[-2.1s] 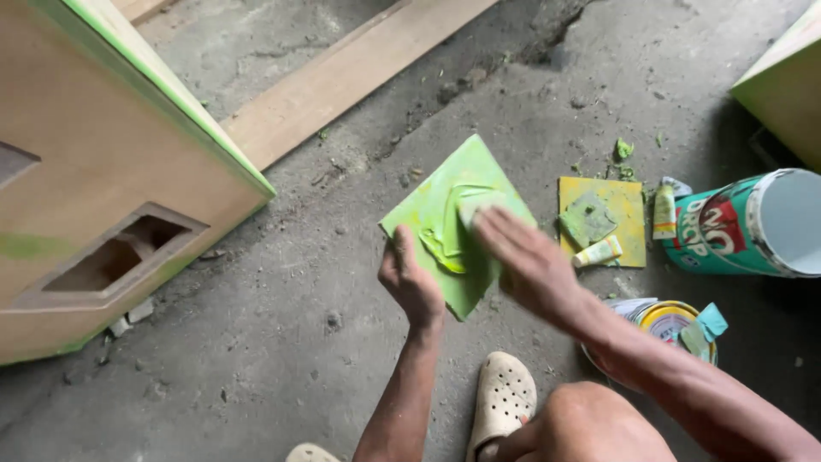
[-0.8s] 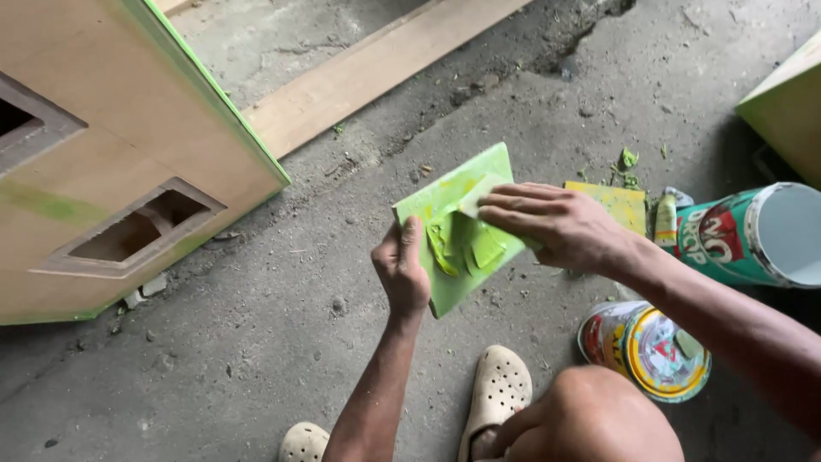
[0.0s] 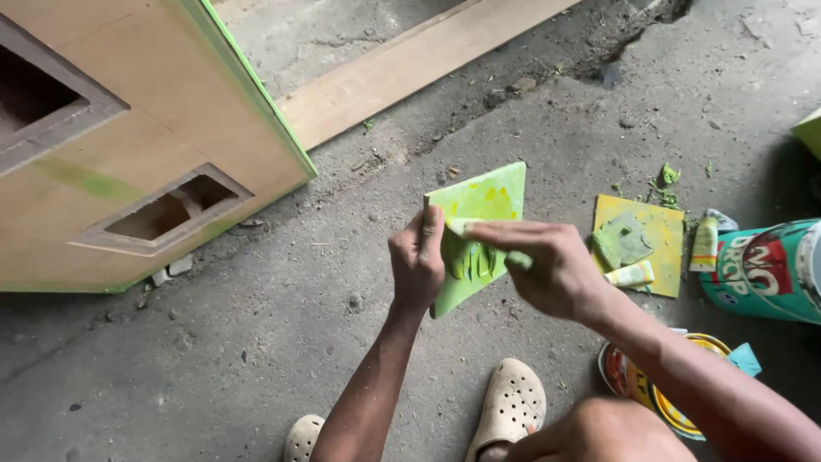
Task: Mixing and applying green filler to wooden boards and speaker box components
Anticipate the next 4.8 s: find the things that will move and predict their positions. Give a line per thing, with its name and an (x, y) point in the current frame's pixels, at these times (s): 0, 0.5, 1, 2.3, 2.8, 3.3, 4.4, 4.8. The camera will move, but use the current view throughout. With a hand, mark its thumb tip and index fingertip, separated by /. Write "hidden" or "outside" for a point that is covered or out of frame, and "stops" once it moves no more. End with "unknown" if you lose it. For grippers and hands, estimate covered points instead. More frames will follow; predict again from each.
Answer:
green square mixing board: (472, 234) (475, 254) (484, 247) (488, 216) (498, 212) (477, 221) (478, 215) (452, 224)
flat green-stained putty scraper: (480, 239) (498, 255) (515, 257) (522, 237) (534, 244) (519, 267) (539, 232) (479, 254)
left hand: (432, 207)/(452, 239) (429, 205)/(442, 244) (473, 203)/(471, 235) (448, 168)/(456, 193) (439, 178)/(453, 207) (419, 192)/(436, 223) (448, 212)/(455, 234) (417, 189)/(428, 218)
right hand: (520, 258)/(470, 234) (513, 273)/(479, 267) (536, 277)/(499, 244) (544, 276)/(509, 239) (550, 267)/(516, 235) (526, 277)/(498, 258) (538, 243)/(533, 223) (501, 268)/(462, 257)

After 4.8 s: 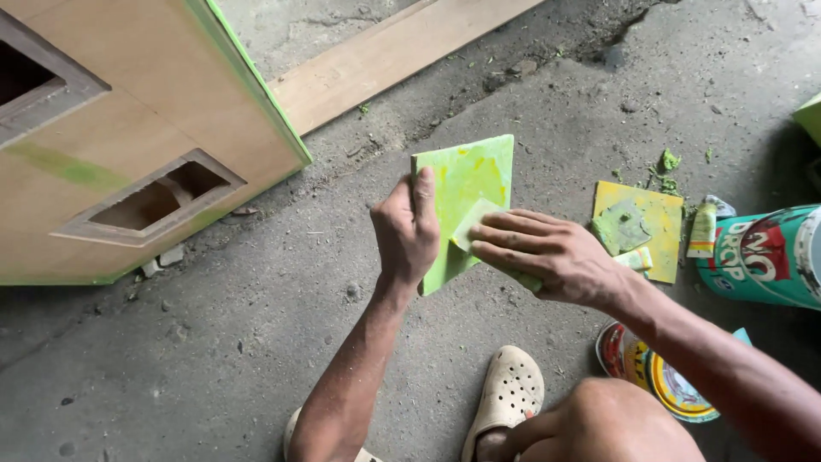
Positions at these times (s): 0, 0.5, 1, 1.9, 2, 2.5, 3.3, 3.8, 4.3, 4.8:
green square mixing board: (462, 208) (473, 205) (482, 196) (479, 209) (478, 204) (475, 201) (471, 183) (463, 186) (474, 197) (465, 187)
flat green-stained putty scraper: (490, 239) (517, 232) (515, 263) (520, 217) (515, 236) (520, 211) (516, 207) (520, 223) (503, 192) (529, 239)
left hand: (425, 171)/(436, 202) (483, 154)/(473, 176) (431, 156)/(440, 181) (419, 165)/(440, 195) (416, 165)/(437, 198) (416, 168)/(434, 204) (436, 196)/(448, 208) (417, 197)/(434, 216) (410, 195)/(435, 221) (420, 214)/(438, 230)
right hand: (512, 253)/(473, 242) (522, 245)/(523, 232) (534, 293)/(504, 249) (539, 247)/(512, 218) (535, 259)/(507, 233) (569, 232)/(532, 205) (522, 230)/(504, 202) (534, 241)/(509, 210) (526, 213)/(486, 201) (536, 256)/(519, 222)

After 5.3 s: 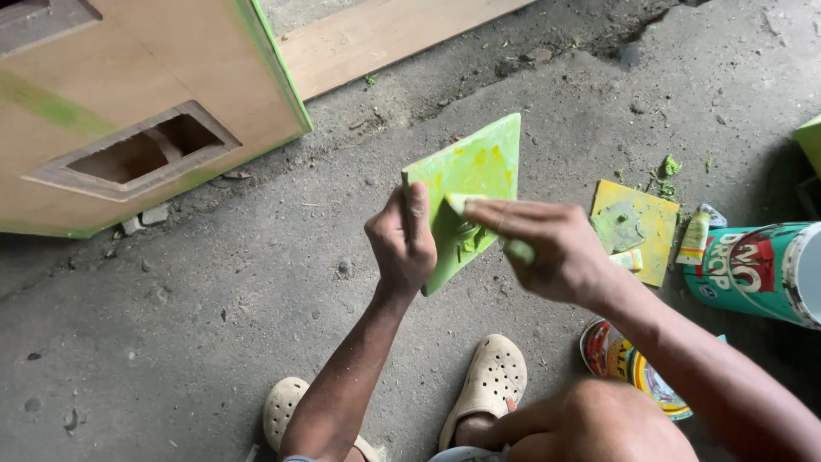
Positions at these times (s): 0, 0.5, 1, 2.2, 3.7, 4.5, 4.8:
green square mixing board: (464, 195) (447, 226) (435, 237) (445, 234) (460, 155) (447, 170) (436, 174)
flat green-stained putty scraper: (485, 223) (501, 231) (480, 235) (497, 247) (499, 200) (536, 189) (509, 184)
left hand: (413, 189)/(434, 210) (469, 158)/(464, 175) (446, 169)/(439, 173) (485, 155)/(470, 155) (378, 126)/(402, 144) (375, 136)/(399, 160) (382, 173)/(417, 203)
right hand: (510, 230)/(467, 208) (507, 243)/(501, 226) (483, 247)/(460, 227) (498, 263)/(488, 239) (491, 218)/(480, 201) (565, 205)/(540, 187) (526, 202)/(511, 196)

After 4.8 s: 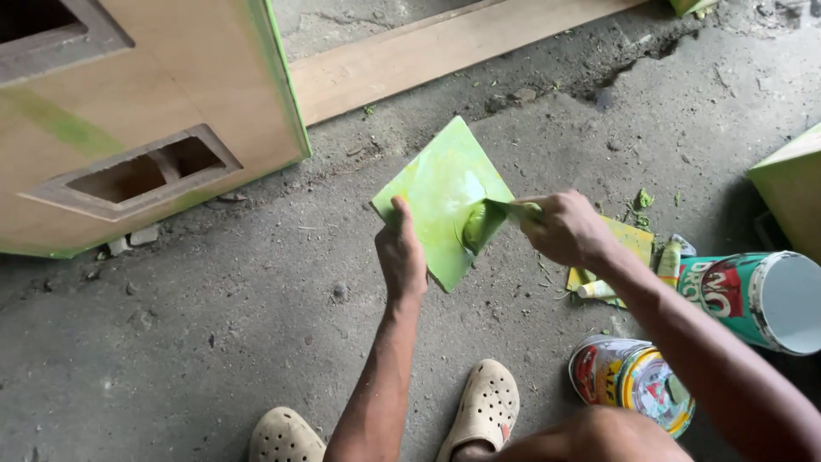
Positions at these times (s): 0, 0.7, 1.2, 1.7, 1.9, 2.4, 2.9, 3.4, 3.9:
green square mixing board: (446, 203) (446, 211) (443, 217) (460, 230) (456, 227) (442, 216) (443, 217) (428, 209) (423, 201)
flat green-stained putty scraper: (511, 213) (491, 236) (529, 231) (517, 242) (522, 252) (531, 243) (529, 262) (556, 223) (507, 231)
left hand: (396, 201)/(427, 230) (385, 210)/(414, 219) (379, 201)/(402, 215) (389, 218)/(412, 226) (385, 220)/(407, 228) (367, 215)/(393, 213) (364, 205)/(386, 206) (357, 219)/(389, 216) (383, 231)/(415, 260)
right hand: (528, 231)/(513, 225) (512, 252)/(482, 234) (546, 260)/(507, 238) (525, 268)/(502, 245) (533, 280)/(507, 257) (551, 270)/(516, 245) (544, 265)/(540, 246) (568, 237)/(554, 215) (509, 239)/(502, 242)

